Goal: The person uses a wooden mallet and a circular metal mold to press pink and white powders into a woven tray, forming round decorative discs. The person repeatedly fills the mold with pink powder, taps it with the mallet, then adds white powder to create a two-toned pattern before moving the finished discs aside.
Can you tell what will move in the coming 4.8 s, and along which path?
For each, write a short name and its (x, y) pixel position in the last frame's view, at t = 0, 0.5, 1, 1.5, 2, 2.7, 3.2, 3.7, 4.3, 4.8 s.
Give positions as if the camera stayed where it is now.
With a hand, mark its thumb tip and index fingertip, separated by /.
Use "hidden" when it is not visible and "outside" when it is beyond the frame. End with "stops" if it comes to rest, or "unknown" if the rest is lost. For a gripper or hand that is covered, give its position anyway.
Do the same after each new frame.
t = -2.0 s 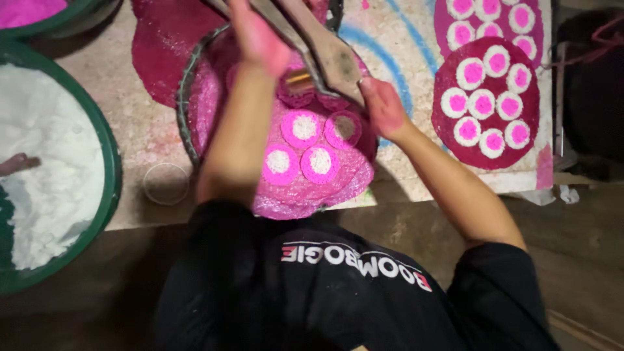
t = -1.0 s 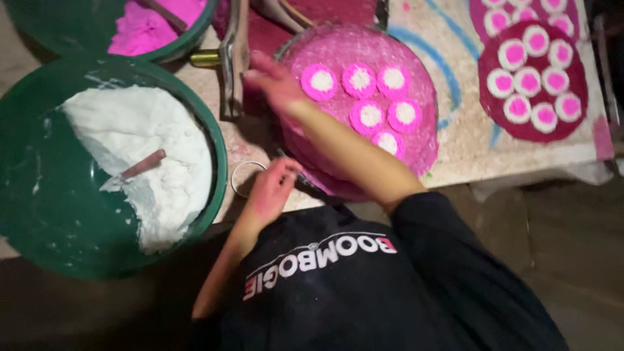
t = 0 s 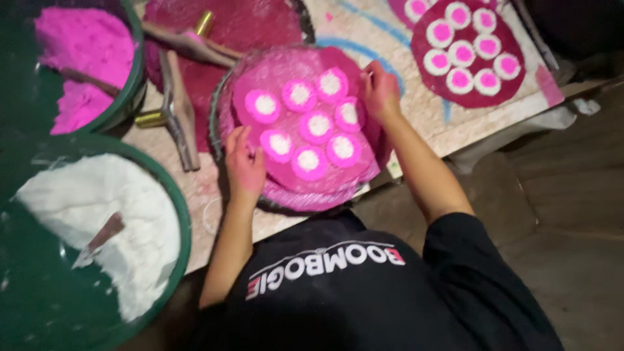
pink-stained wooden press with brass nozzle: (192, 44) (192, 44) (192, 44) (192, 44) (192, 44) outside (377, 10) (429, 29) (230, 144) outside
pink mat with white-centered pink discs: (308, 122) (354, 63) (393, 25) outside stops
thin white ring mold: (218, 215) (218, 215) (218, 215) (218, 215) (218, 215) (203, 193) (280, 139) stops
left hand: (259, 148)/(249, 126) (314, 44)/(311, 14) (364, 18)/outside (273, 148)/(255, 135) (233, 214)/(220, 202) (206, 217)/(209, 213) (252, 150)/(212, 135) (280, 163)/(272, 155) (216, 233)/(176, 221) outside
right hand: (363, 72)/(367, 73) outside outside (407, 25)/(402, 26) (243, 28)/(235, 18) outside (381, 66)/(384, 45) (408, 75)/(414, 55) (280, 170)/(270, 152) outside/(80, 349)

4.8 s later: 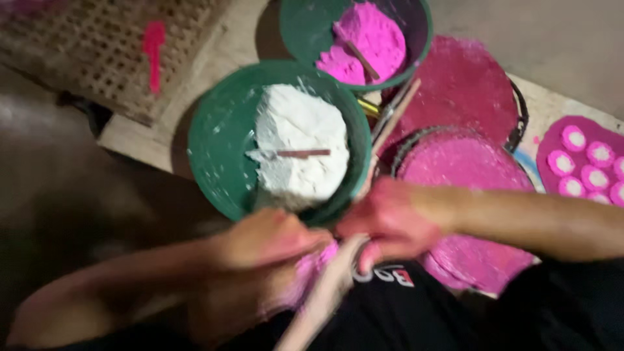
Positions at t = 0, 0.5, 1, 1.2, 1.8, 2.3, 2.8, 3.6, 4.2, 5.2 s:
pink-stained wooden press with brass nozzle: (322, 278) (163, 102) (279, 120) (278, 117) (277, 117) (279, 119) (228, 98) (231, 86) (204, 75) (242, 80)
wooden-handled spatula coated in pink dough: (358, 58) (358, 58) (358, 58) (358, 58) (358, 58) (358, 58) (348, 38) (347, 34) (345, 29) (273, 76)
left hand: (325, 271)/(323, 253) (236, 212)/(268, 189) (292, 160)/(295, 158) (293, 157)/(294, 158) (291, 159)/(306, 149) (290, 159)/(292, 156) (251, 123)/(248, 114) (254, 116)/(251, 107) (225, 83)/(202, 69) (259, 86)/(236, 57)
right hand: (363, 273)/(358, 238) (367, 147)/(364, 133) (352, 104)/(338, 95) (359, 104)/(336, 107) (354, 118)/(341, 114) (343, 118)/(344, 102) (364, 67)/(370, 47) (353, 35)/(354, 37) (376, 32)/(369, 41) (317, 113)/(296, 79)

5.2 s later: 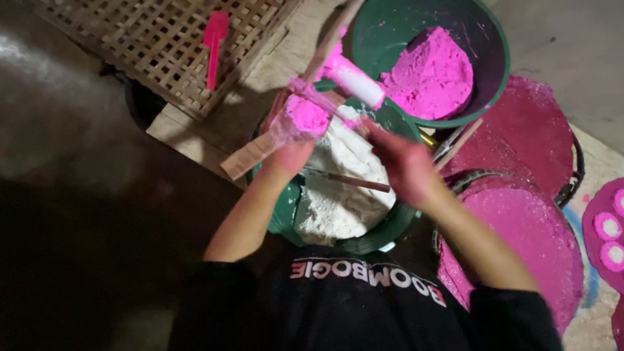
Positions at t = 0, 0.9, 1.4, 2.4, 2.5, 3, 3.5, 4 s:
pink-stained wooden press with brass nozzle: (306, 114) (316, 119) (260, 99) (353, 153) (351, 155) (338, 175) (487, 168) outside
thin white ring mold: (484, 247) (484, 247) (484, 247) (484, 247) (484, 247) (478, 240) (473, 236) (469, 232)
wooden-handled spatula coated in pink dough: (336, 112) (368, 142) (473, 126) (427, 65) (427, 65) (427, 65) (427, 65) hidden
left hand: (317, 116)/(300, 84) (323, 137)/(306, 78) (269, 111)/(266, 97) (335, 125)/(341, 123) (343, 146)/(351, 144) (354, 185)/(364, 172) (337, 107)/(323, 63) (453, 211)/(443, 195)
right hand: (376, 160)/(362, 122) (397, 153)/(384, 138) (398, 134)/(389, 118) (425, 170)/(459, 112) (412, 181)/(437, 140) (381, 197)/(387, 147) (454, 246)/(451, 214) outside/(597, 321)

